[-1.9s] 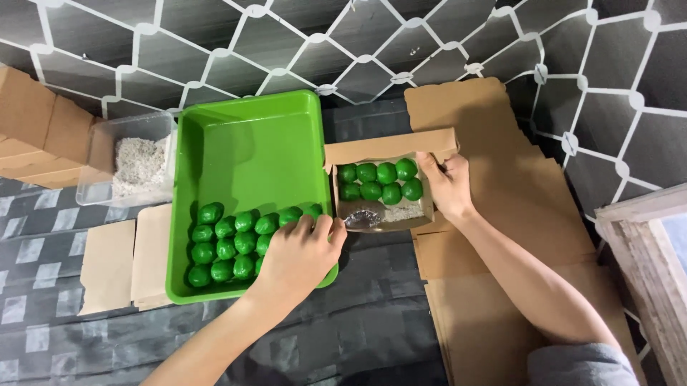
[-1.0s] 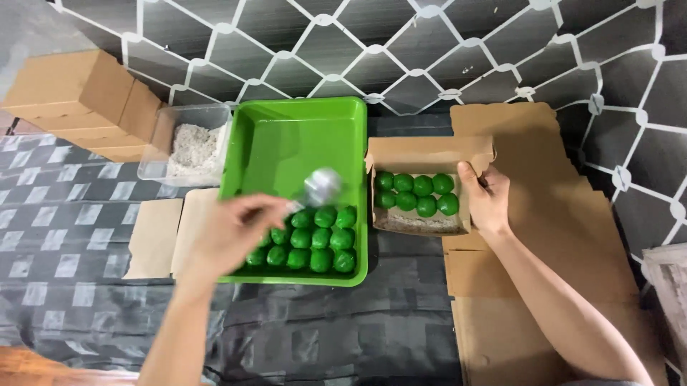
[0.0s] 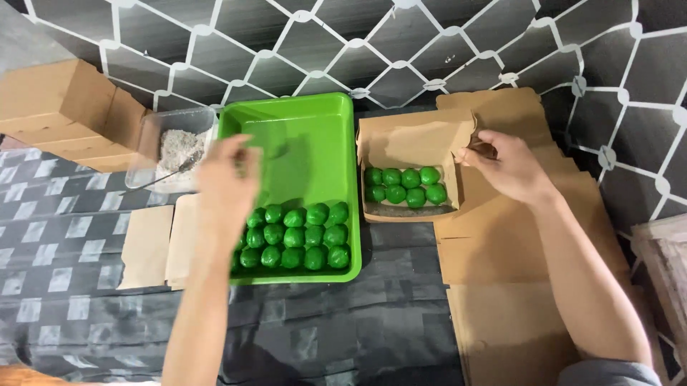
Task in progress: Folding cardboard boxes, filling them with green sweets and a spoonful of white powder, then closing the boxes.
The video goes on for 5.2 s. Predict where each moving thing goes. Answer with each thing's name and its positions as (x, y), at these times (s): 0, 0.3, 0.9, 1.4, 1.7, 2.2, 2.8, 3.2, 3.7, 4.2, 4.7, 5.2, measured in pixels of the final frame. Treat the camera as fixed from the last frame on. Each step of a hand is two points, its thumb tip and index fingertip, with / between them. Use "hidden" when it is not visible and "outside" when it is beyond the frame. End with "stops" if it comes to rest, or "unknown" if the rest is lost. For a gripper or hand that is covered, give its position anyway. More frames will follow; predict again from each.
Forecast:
cardboard box of green sweets: (412, 174) (413, 176) (415, 186) (413, 185) (414, 184) (412, 185) (411, 185) (411, 188) (411, 188) (409, 187) (406, 187) (424, 152)
left hand: (254, 151)/(253, 136) (369, 164)/(358, 147) (353, 198)/(368, 170) (369, 219)/(370, 179) (368, 216)/(372, 179) (370, 217)/(371, 187) (385, 224)/(375, 190) (277, 156)/(276, 162) (200, 143)/(199, 129) (388, 194)/(374, 173) (380, 192)/(368, 168) (347, 146)/(321, 140)
right hand: (456, 153)/(466, 159) (461, 159)/(467, 162) (474, 202)/(461, 156) (463, 218)/(456, 176) (465, 220)/(457, 185) (460, 218)/(454, 189) (457, 221)/(454, 199) (460, 222)/(451, 196) (471, 212)/(461, 195) (453, 207)/(446, 201) (433, 193)/(448, 183) (475, 158)/(491, 126)

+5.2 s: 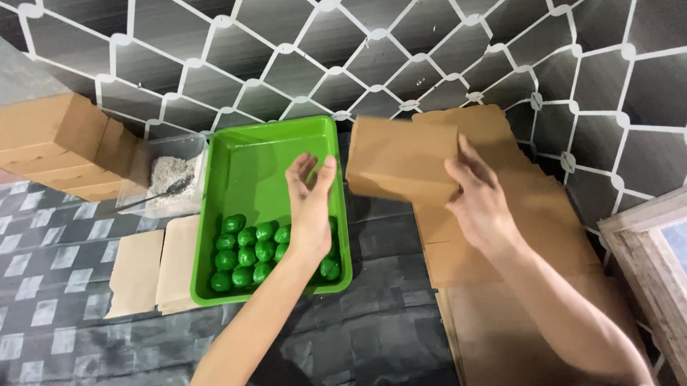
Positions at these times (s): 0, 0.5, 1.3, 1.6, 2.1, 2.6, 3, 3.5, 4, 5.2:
cardboard box of green sweets: (404, 161) (351, 169) outside outside outside outside outside outside (67, 109) (67, 109)
left hand: (333, 157)/(309, 156) (366, 174)/(323, 182) outside outside outside (43, 136)/outside (46, 127)/outside outside/(4, 123) (59, 131)/outside (454, 301)/(443, 293)
right hand: (448, 163)/(461, 135) (394, 187)/(413, 155) (432, 223)/(424, 211) (432, 223)/(423, 204) (427, 225)/(417, 215) (426, 226)/(417, 216) (426, 222)/(417, 215) (425, 224)/(415, 216) (430, 222)/(418, 218) (481, 269)/(433, 250)

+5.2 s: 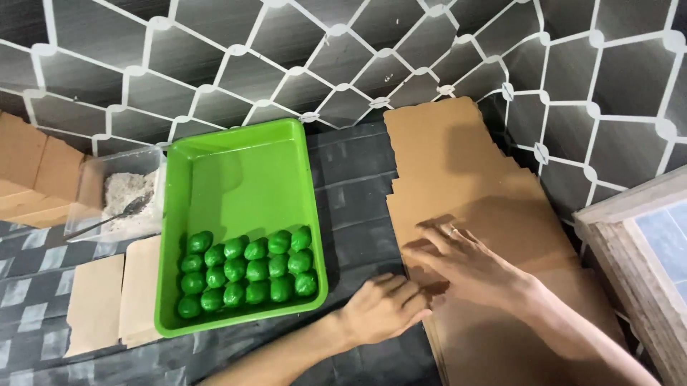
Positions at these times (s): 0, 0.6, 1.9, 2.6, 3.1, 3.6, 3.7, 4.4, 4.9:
flat cardboard box blank: (470, 197) (470, 197) (459, 192) (396, 206) (398, 207) (391, 208) (391, 207) (388, 205) (387, 200)
left hand: (431, 310)/(420, 301) (430, 311)/(428, 310) (430, 374)/(434, 370) (410, 305)/(419, 279) (402, 298)/(413, 269) (429, 303)/(436, 263) (426, 292)/(438, 265) (435, 290)/(439, 259) (423, 307)/(418, 259)
right hand: (458, 271)/(408, 256) (446, 268)/(415, 257) (549, 264)/(572, 264) (484, 249)/(466, 226) (480, 245)/(464, 233) (460, 252)/(455, 213) (454, 255)/(448, 211) (461, 245)/(437, 227) (441, 246)/(443, 238)

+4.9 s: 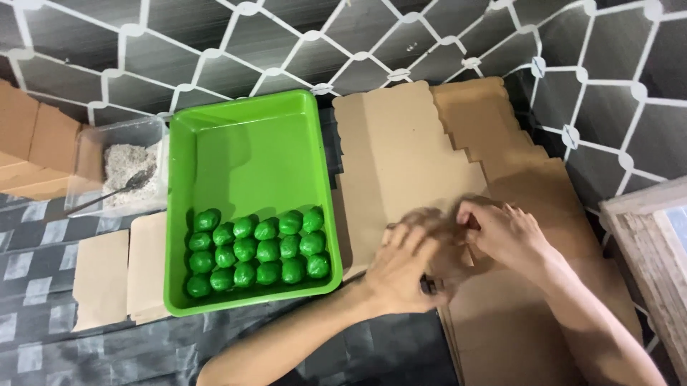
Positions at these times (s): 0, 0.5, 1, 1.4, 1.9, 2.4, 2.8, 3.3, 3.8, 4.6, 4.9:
flat cardboard box blank: (404, 182) (403, 182) (403, 184) (401, 182) (399, 184) (405, 189) (411, 174) (419, 112) (391, 110) stops
left hand: (443, 295)/(440, 246) (443, 270)/(451, 263) (446, 269)/(452, 263) (446, 269)/(450, 261) (442, 272)/(449, 264) (446, 274)/(452, 265) (446, 274)/(459, 262) (448, 234)/(461, 204) (424, 202)/(427, 183) (422, 201)/(419, 191) (418, 198)/(418, 184)
right hand: (462, 233)/(464, 224) (465, 243)/(472, 226) (464, 242)/(457, 227) (471, 265)/(470, 239) (452, 227)/(461, 223) (446, 150)/(454, 133) (433, 129)/(434, 121) (462, 59)/(462, 32) (430, 77)/(453, 39) (417, 194)/(429, 169) (422, 219)/(435, 190)

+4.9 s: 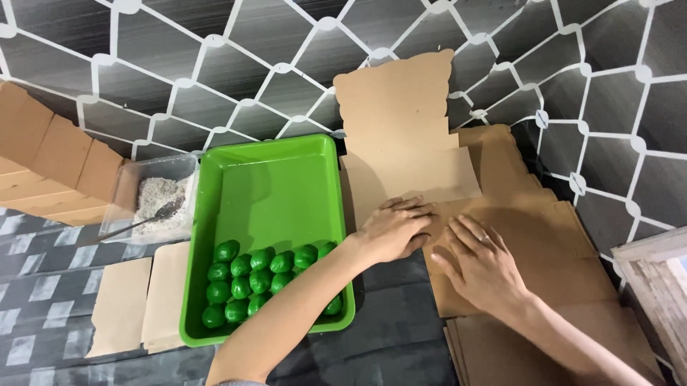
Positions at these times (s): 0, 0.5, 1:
left hand: (430, 238)/(430, 225) (429, 241)/(419, 230) (426, 240)/(417, 231)
right hand: (434, 258)/(447, 231) (435, 234)/(445, 215) (433, 234)/(445, 214)

